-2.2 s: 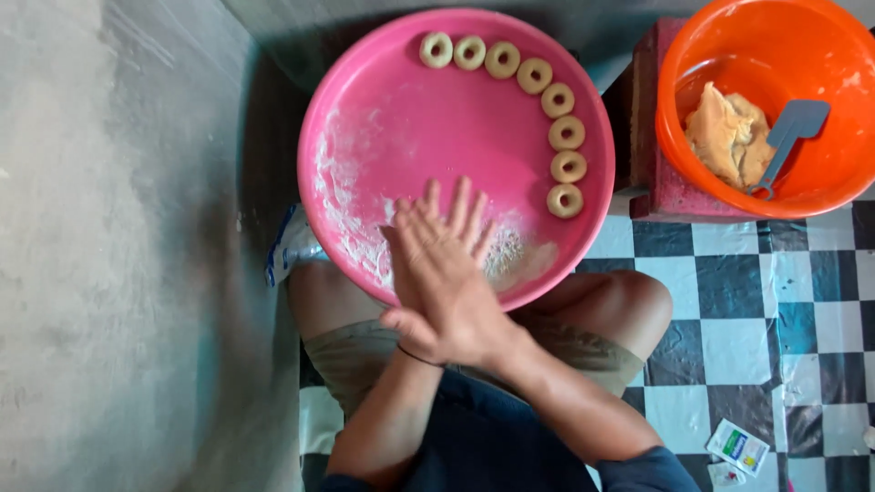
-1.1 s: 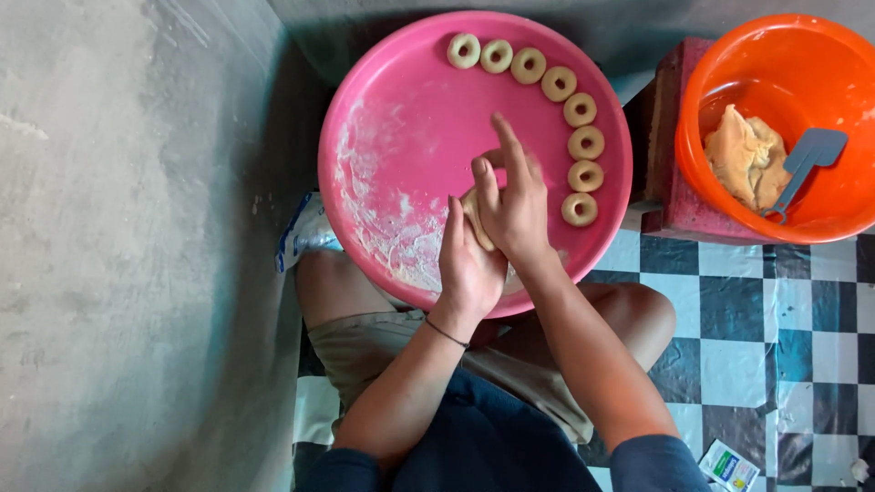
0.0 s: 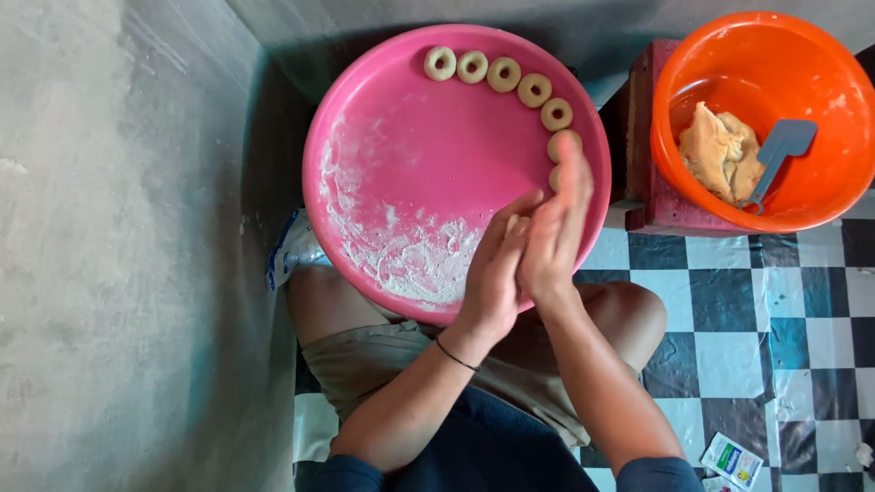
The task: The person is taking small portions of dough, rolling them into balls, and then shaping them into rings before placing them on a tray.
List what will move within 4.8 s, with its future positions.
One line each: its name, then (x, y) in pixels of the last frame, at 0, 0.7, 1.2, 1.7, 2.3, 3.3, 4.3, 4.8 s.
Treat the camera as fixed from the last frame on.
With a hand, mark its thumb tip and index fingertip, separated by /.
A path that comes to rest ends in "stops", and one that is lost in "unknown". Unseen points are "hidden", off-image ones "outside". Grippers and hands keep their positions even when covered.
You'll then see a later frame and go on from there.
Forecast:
small portion of dough: (518, 225) (510, 227) (519, 258) (546, 266) (581, 272) (524, 273) (469, 247) (437, 232)
left hand: (516, 228)/(532, 199) (510, 261)/(498, 199) (524, 272)/(513, 237) (540, 278)/(534, 253) (579, 279)/(575, 272) (536, 260)/(545, 244) (420, 240)/(469, 218) (396, 200)/(442, 181)
right hand: (538, 197)/(563, 144) (527, 239)/(531, 213) (538, 271)/(537, 243) (546, 288)/(552, 254) (600, 279)/(599, 260) (746, 137)/(753, 132) (424, 232)/(450, 173) (480, 239)/(483, 195)

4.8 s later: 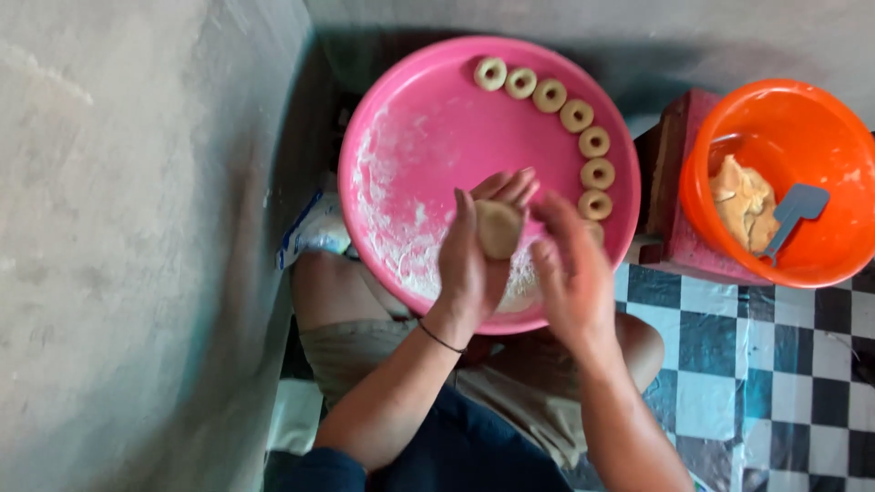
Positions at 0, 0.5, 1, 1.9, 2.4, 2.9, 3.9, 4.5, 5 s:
small portion of dough: (496, 227) (535, 244) (522, 253) (495, 276) (506, 276) (505, 275) (500, 273) (531, 254) (516, 274)
left hand: (462, 189)/(507, 177) (539, 248)/(526, 234) (475, 255)/(479, 229) (506, 286)/(509, 256) (499, 284)/(502, 261) (470, 271)/(476, 253) (501, 255)/(510, 263) (508, 245)/(512, 236) (505, 248)/(515, 245)
right hand: (539, 241)/(550, 197) (545, 269)/(561, 226) (579, 267)/(585, 240) (520, 301)/(515, 273) (527, 286)/(524, 265) (549, 295)/(543, 283) (506, 288)/(508, 254) (549, 266)/(555, 243) (502, 282)/(504, 265)

